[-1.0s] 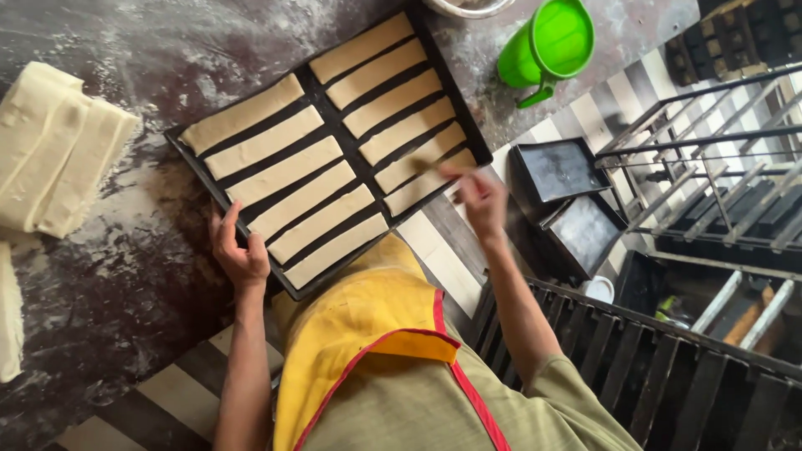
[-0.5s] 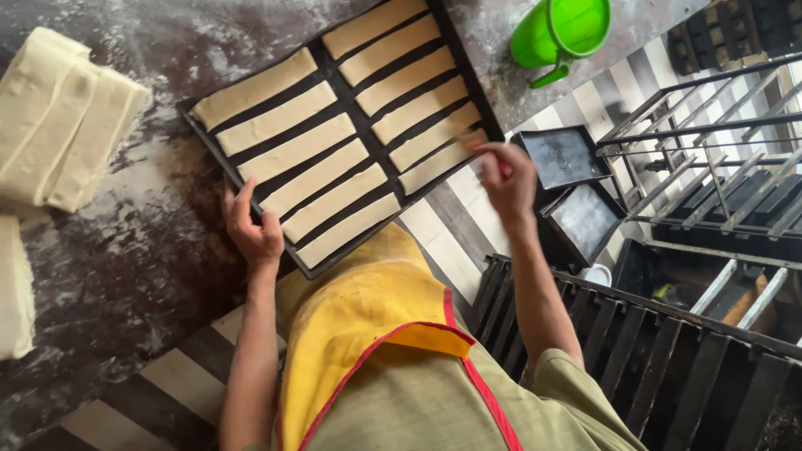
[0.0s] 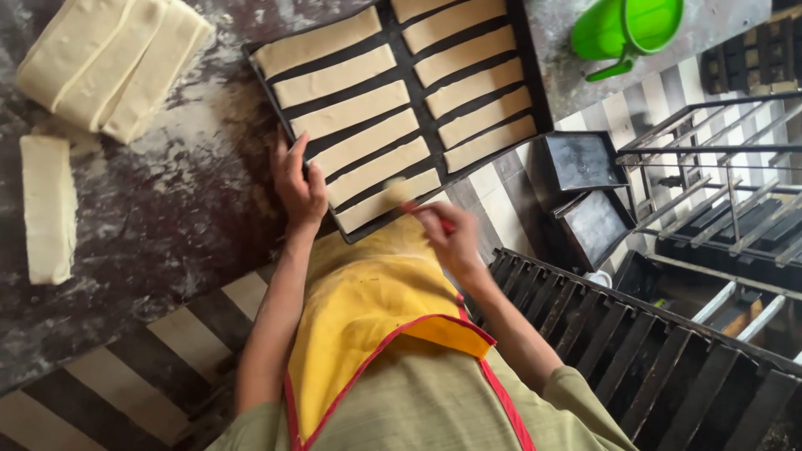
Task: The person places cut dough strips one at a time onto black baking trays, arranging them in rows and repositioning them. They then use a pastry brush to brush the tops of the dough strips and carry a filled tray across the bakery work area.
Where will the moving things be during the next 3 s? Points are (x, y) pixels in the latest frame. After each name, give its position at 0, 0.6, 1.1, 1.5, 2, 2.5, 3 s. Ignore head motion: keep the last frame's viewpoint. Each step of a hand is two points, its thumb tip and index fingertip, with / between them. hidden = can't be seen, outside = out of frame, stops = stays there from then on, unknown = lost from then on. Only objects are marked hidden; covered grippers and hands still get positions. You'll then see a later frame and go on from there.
red-handled pastry brush: (416, 207) (415, 119) (338, 110) (325, 71) (417, 81) (641, 53) (635, 36)
black baking tray with dough strips: (407, 100) (397, 99) (405, 100) (410, 97) (417, 97) (409, 91) (416, 141)
left hand: (313, 163)/(304, 134) (300, 161)/(280, 131) (304, 162)/(284, 133) (308, 160)/(289, 132) (313, 160)/(297, 133) (319, 163)/(284, 121) (340, 222)/(298, 183)
right hand: (426, 209)/(414, 208) (409, 134)/(393, 136) (359, 105)/(346, 106) (346, 75)/(334, 74) (466, 85)/(455, 80) (665, 76)/(669, 66) (508, 169)/(498, 170)

